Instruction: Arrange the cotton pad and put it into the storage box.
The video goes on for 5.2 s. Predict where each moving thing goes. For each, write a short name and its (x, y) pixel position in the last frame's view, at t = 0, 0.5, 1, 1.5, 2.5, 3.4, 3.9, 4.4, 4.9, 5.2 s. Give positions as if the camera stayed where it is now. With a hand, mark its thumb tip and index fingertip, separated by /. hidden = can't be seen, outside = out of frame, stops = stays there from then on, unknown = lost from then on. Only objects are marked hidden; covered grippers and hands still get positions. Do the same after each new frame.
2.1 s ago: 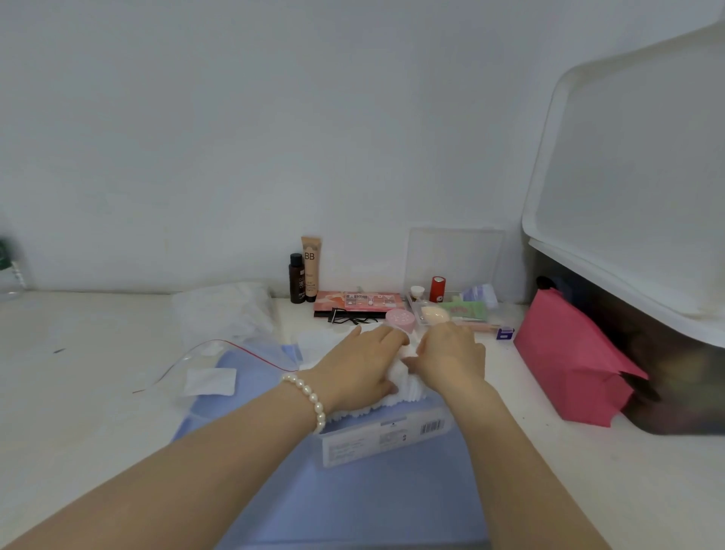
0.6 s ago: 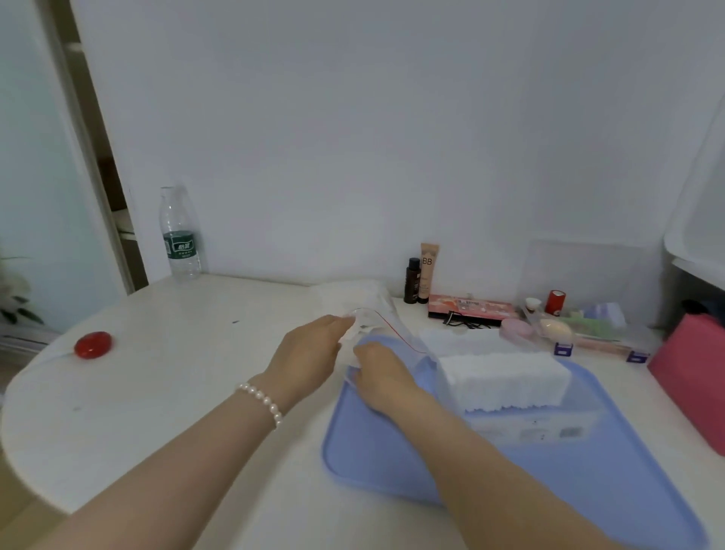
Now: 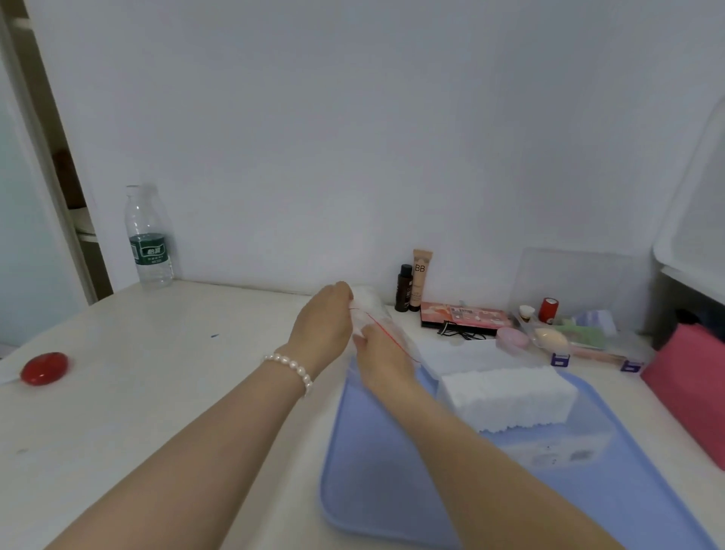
clear zip bag with red seal: (372, 323) (365, 321) (371, 325) (363, 342) (369, 355) stops
loose bunch of white cotton pads: hidden hidden (367, 335) (456, 407) (458, 465) (464, 479) (469, 483) stops
small neat stack of white cotton pads: hidden hidden hidden hidden hidden (433, 426) (439, 427) (472, 403) stops
left hand: (335, 307)/(344, 297) (334, 297)/(342, 295) (342, 316)/(353, 300) (376, 339)/(387, 327) (430, 436)/(435, 397) (423, 424)/(431, 419) (431, 421)/(437, 421) (451, 405)/(468, 397) (450, 399)/(474, 391) (449, 388)/(474, 388)
right hand: (362, 336)/(361, 350) (346, 320)/(346, 316) (371, 436)/(367, 409) (455, 397)/(452, 419) (454, 446)/(465, 468) (453, 451)/(466, 464) (456, 456)/(456, 457) (500, 406)/(490, 401) (488, 403)/(491, 403) (485, 399)/(492, 400)

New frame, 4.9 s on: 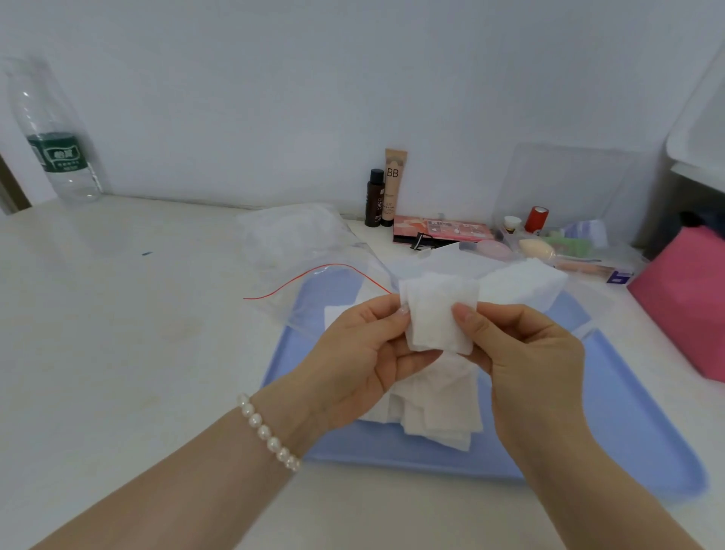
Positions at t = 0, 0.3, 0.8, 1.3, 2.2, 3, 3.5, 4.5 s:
small neat stack of white cotton pads: (437, 313) (441, 315) (426, 317) (437, 322) (388, 301) (418, 317) (418, 320) (407, 323)
left hand: (412, 310)/(442, 300) (411, 296)/(442, 297) (406, 301)/(433, 306) (411, 300)/(445, 308) (386, 297)/(402, 294) (409, 317)/(432, 311) (421, 305)/(443, 312) (401, 319)/(419, 315)
right hand: (457, 310)/(461, 311) (454, 308)/(462, 307) (498, 291)/(493, 290) (447, 310)/(456, 319) (394, 344)/(407, 332) (431, 324)/(438, 318) (427, 324)/(434, 320) (424, 326)/(427, 333)

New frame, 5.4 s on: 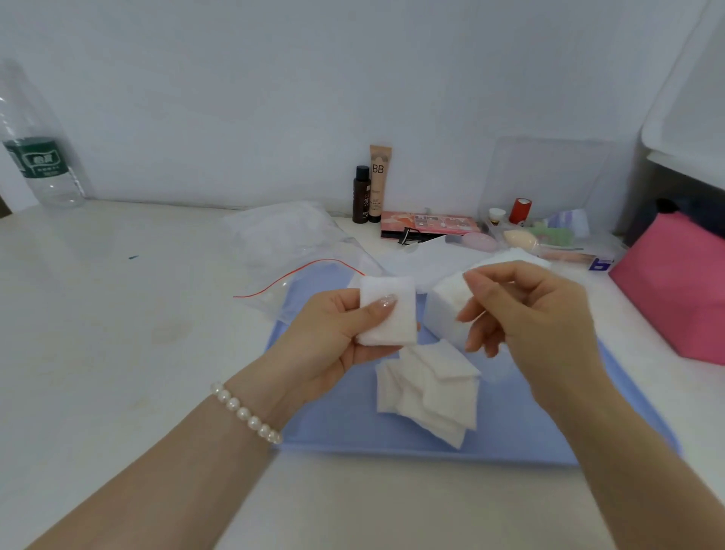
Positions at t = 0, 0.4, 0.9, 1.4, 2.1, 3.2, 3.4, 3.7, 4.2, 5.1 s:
small neat stack of white cotton pads: (387, 311) (382, 310) (398, 318) (427, 346) (407, 329) (397, 318) (397, 312) (395, 312) (418, 322) (415, 320)
left hand: (390, 301)/(407, 305) (385, 302)/(401, 304) (404, 335)/(424, 320) (420, 386)/(444, 339) (410, 321)/(433, 318) (397, 307)/(413, 303) (397, 300)/(416, 291) (407, 309)/(425, 302) (394, 293)/(426, 297) (377, 288)/(408, 292)
right hand: (465, 278)/(463, 285) (442, 354)/(428, 346) (434, 326)/(437, 322) (433, 310)/(427, 296) (434, 307)/(438, 310) (458, 292)/(431, 296) (460, 297)/(450, 289) (414, 322)/(423, 304) (415, 313)/(431, 319) (419, 307)/(411, 305)

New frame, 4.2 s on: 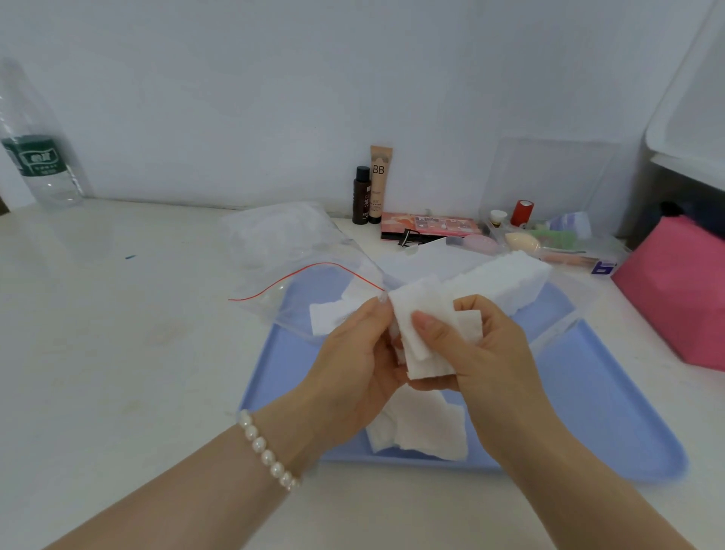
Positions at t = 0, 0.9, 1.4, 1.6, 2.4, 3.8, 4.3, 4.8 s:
small neat stack of white cotton pads: (417, 327) (414, 325) (400, 309) (406, 312) (415, 325) (413, 321) (427, 352) (434, 356)
left hand: (392, 297)/(426, 300) (376, 291)/(407, 296) (369, 288)/(399, 289) (373, 290)/(403, 292) (383, 297)/(412, 305) (388, 296)/(412, 303) (435, 389)/(439, 339) (436, 415)/(443, 340)
right hand: (414, 317)/(430, 324) (418, 312)/(409, 309) (462, 334)/(458, 318) (495, 305)/(496, 295) (429, 307)/(430, 310) (530, 243)/(513, 261) (461, 306)/(436, 262) (430, 328)/(428, 290)

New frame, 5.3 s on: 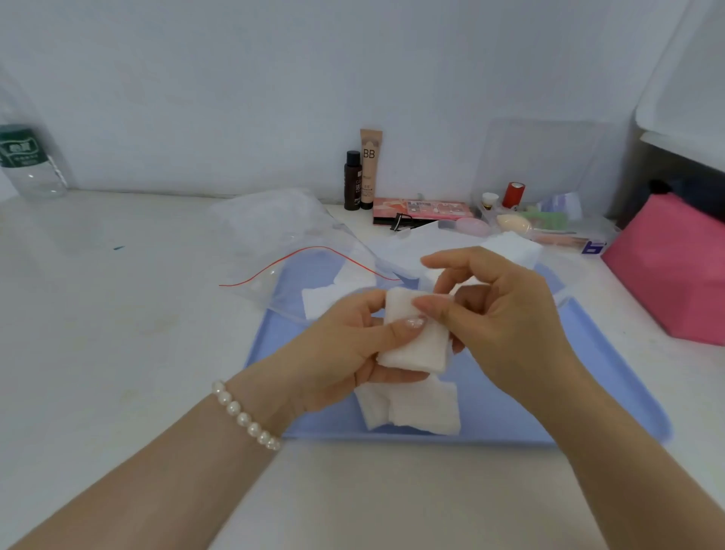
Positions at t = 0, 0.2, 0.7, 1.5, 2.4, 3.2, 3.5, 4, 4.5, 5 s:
loose bunch of white cotton pads: (409, 406) (409, 406) (389, 387) (406, 314) (418, 313) (412, 379) stops
small neat stack of white cotton pads: (415, 330) (370, 286) (370, 289) (364, 277) (371, 287) (371, 293) (373, 297) (410, 316) (381, 293) (373, 293)
left hand: (421, 323)/(429, 309) (374, 281)/(381, 268) (374, 281)/(378, 267) (384, 302)/(399, 280) (384, 282)/(397, 269) (372, 282)/(379, 270) (380, 287)/(390, 275) (388, 291)/(416, 293) (386, 292)/(393, 278) (376, 287)/(386, 275)
right hand: (419, 295)/(421, 265) (428, 305)/(428, 304) (389, 411)/(374, 326) (409, 339)/(376, 306) (407, 286)/(406, 286) (414, 363)/(399, 340) (416, 305)/(424, 307) (412, 303)/(422, 285) (440, 280)/(451, 292) (415, 358)/(421, 347)

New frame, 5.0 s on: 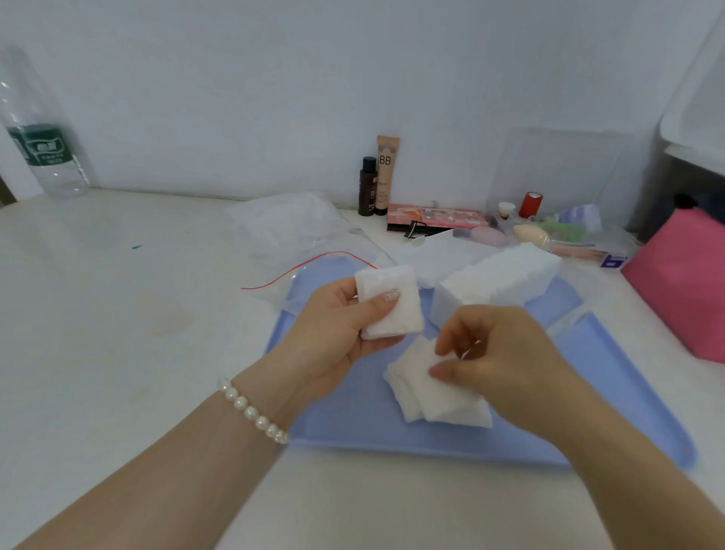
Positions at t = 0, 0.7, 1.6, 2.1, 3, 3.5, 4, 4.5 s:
small neat stack of white cotton pads: (389, 302) (420, 315) (390, 300) (391, 306) (392, 307) (390, 302) (394, 313) (385, 300)
thin white cotton pad: hidden hidden hidden (454, 403) (423, 317) (469, 289) (466, 291) (417, 319)
left hand: (392, 295)/(401, 283) (400, 291)/(429, 295) (391, 288)/(406, 285) (394, 293)/(406, 291) (407, 307)/(415, 290) (394, 296)/(405, 284) (406, 309)/(419, 294) (397, 302)/(417, 287)
right hand: (430, 370)/(437, 359) (429, 311)/(435, 293) (435, 387)/(413, 335) (442, 373)/(453, 368) (439, 326)/(439, 339) (472, 293)/(491, 295) (492, 297)/(479, 289) (429, 332)/(427, 314)

